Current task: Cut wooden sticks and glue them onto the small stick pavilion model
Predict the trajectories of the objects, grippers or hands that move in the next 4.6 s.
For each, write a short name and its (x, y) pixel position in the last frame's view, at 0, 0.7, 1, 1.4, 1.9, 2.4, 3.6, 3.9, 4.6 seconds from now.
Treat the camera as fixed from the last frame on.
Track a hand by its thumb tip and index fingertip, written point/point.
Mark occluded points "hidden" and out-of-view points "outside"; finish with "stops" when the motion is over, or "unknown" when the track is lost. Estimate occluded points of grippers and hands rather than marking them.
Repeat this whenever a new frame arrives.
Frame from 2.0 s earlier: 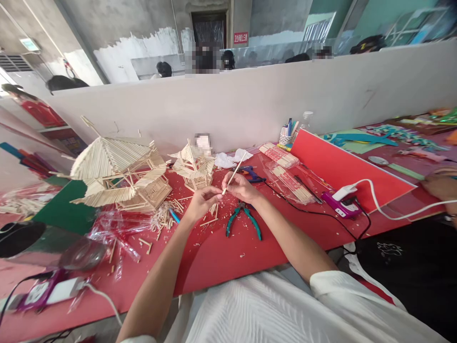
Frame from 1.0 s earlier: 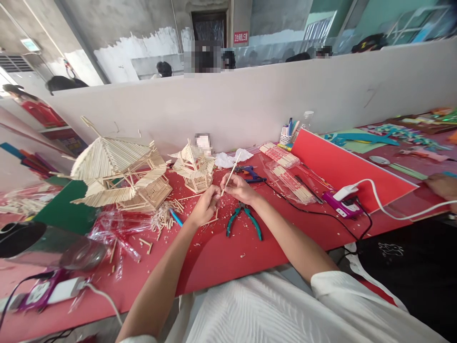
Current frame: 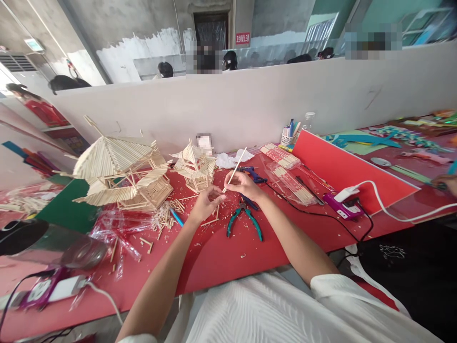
long thin wooden stick: (236, 169) (231, 175) (231, 175) (232, 175) (234, 177) (233, 177) (225, 178) (224, 176) (216, 172)
dark blue cutting pliers: (247, 201) (247, 201) (247, 201) (247, 201) (247, 201) (247, 201) (247, 201) (241, 187) (233, 191)
left hand: (226, 196)/(221, 194) (224, 195)/(221, 198) (223, 195)/(221, 198) (222, 194)/(220, 198) (219, 196)/(219, 195) (217, 196)/(218, 188) (215, 196)/(213, 193) (218, 196)/(214, 193) (220, 195)/(212, 190)
right hand: (225, 189)/(226, 183) (220, 194)/(221, 191) (220, 194)/(221, 191) (220, 194)/(220, 191) (220, 193)/(220, 192) (220, 193)/(220, 192) (238, 196)/(242, 183) (242, 195)/(241, 182) (242, 193)/(234, 189)

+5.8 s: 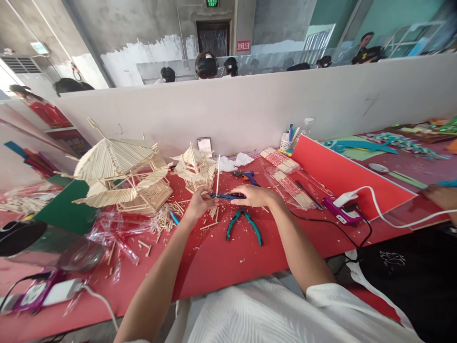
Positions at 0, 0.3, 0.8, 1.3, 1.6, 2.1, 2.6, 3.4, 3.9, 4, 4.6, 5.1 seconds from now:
long thin wooden stick: (218, 175) (218, 176) (218, 178) (218, 179) (219, 180) (233, 168) (222, 177) (219, 177) (212, 176) (215, 179) (220, 180) (240, 174)
dark blue cutting pliers: (229, 196) (228, 198) (228, 199) (228, 199) (228, 199) (241, 187) (235, 198) (230, 200) (243, 192) (245, 188) (259, 189) (259, 189)
left hand: (220, 199)/(211, 192) (220, 200)/(210, 193) (220, 201)/(210, 194) (221, 202)/(211, 195) (222, 201)/(212, 195) (224, 205)/(219, 206) (227, 206)/(226, 189) (223, 204)/(225, 195) (220, 202)/(226, 197) (220, 203)/(227, 200) (222, 204)/(230, 203) (225, 207)/(232, 197)
right hand: (231, 203)/(228, 198) (230, 203)/(229, 201) (231, 204)/(232, 203) (230, 204)/(234, 203) (230, 203)/(236, 203) (241, 192)/(246, 195) (236, 203)/(243, 202) (231, 205)/(240, 201) (244, 197)/(253, 193) (245, 194)/(255, 190) (229, 194)/(232, 189) (234, 180)/(235, 183)

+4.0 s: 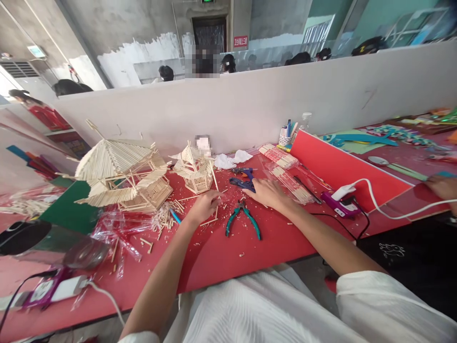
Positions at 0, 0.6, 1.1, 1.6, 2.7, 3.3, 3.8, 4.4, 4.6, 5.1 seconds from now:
long thin wooden stick: (214, 176) (218, 178) (238, 171) (235, 175) (229, 192) (227, 194) (228, 197) (232, 198) stops
dark blue cutting pliers: (243, 185) (257, 185) stops
left hand: (219, 201)/(226, 197) (221, 202)/(229, 200) (224, 204)/(231, 194) (225, 206)/(228, 209) (219, 190)/(213, 188) (219, 194)/(213, 187) stops
right hand: (244, 191)/(254, 186) (228, 191)/(230, 186) (232, 177)/(233, 180) (232, 181)/(232, 183) (218, 195)/(214, 190) (218, 197)/(213, 192) (219, 199)/(214, 193) stops

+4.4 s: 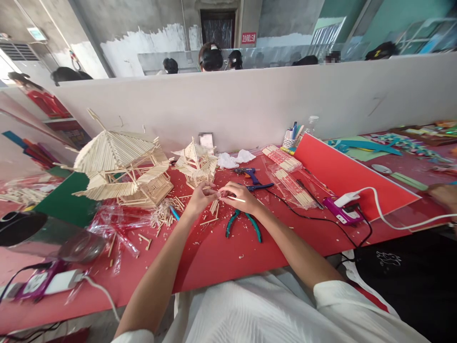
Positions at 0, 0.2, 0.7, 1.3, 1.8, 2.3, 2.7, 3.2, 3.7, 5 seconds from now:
long thin wooden stick: (234, 198) (234, 199) (236, 200) (233, 176) (229, 180) (225, 180) (225, 180) (225, 181) (223, 179) (222, 178)
dark blue cutting pliers: (259, 187) (259, 187) (259, 187) (259, 187) (259, 187) (259, 187) (259, 187) (259, 187) (252, 198) (234, 194)
left hand: (223, 195)/(214, 187) (223, 197)/(215, 188) (223, 196)/(215, 189) (224, 207)/(222, 206) (227, 204)/(223, 199) (229, 200)/(222, 196) (229, 201)/(223, 198) (227, 203)/(219, 194) (226, 201)/(219, 193) (223, 199)/(214, 191)
right hand: (222, 199)/(218, 194) (221, 199)/(219, 195) (222, 199)/(219, 194) (228, 186)/(228, 180) (225, 190)/(225, 186) (222, 192)/(223, 188) (223, 192)/(223, 188) (222, 193)/(223, 189) (242, 181)/(241, 176) (237, 198)/(236, 199)

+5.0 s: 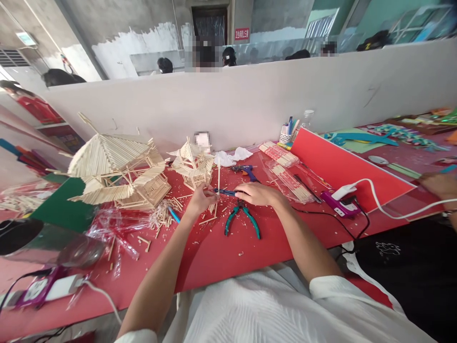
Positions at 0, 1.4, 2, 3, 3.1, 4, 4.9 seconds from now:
long thin wooden stick: (218, 177) (221, 180) (234, 167) (220, 176) (220, 176) (214, 176) (230, 184)
dark blue cutting pliers: (231, 192) (227, 197) (238, 182) (229, 194) (229, 194) (229, 192) (262, 187)
left hand: (221, 198)/(211, 190) (219, 200)/(211, 192) (223, 206)/(223, 206) (221, 198)/(225, 188) (219, 197)/(224, 188) (218, 195)/(223, 189) (221, 203)/(230, 204)
right hand: (234, 196)/(234, 197) (229, 198)/(237, 201) (242, 184)/(245, 188) (229, 197)/(237, 197) (228, 196)/(236, 197) (228, 193)/(237, 194) (230, 185)/(230, 184)

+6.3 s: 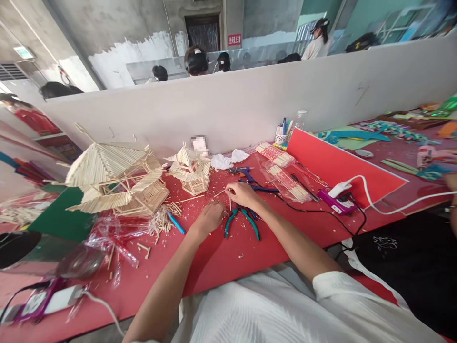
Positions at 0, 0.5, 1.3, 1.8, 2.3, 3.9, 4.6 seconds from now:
long thin wooden stick: (231, 201) (231, 201) (221, 195) (220, 195) (220, 196) (220, 198) hidden
left hand: (224, 212)/(225, 215) (222, 215)/(226, 217) (220, 192)/(218, 197) (220, 195)/(215, 191) (221, 195)/(214, 190) (221, 199)/(215, 192) (201, 221)/(202, 220)
right hand: (226, 191)/(226, 193) (225, 193)/(224, 195) (217, 198)/(213, 191) (217, 198)/(214, 193) (217, 199)/(213, 194) (217, 202)/(214, 198) (222, 213)/(222, 211)

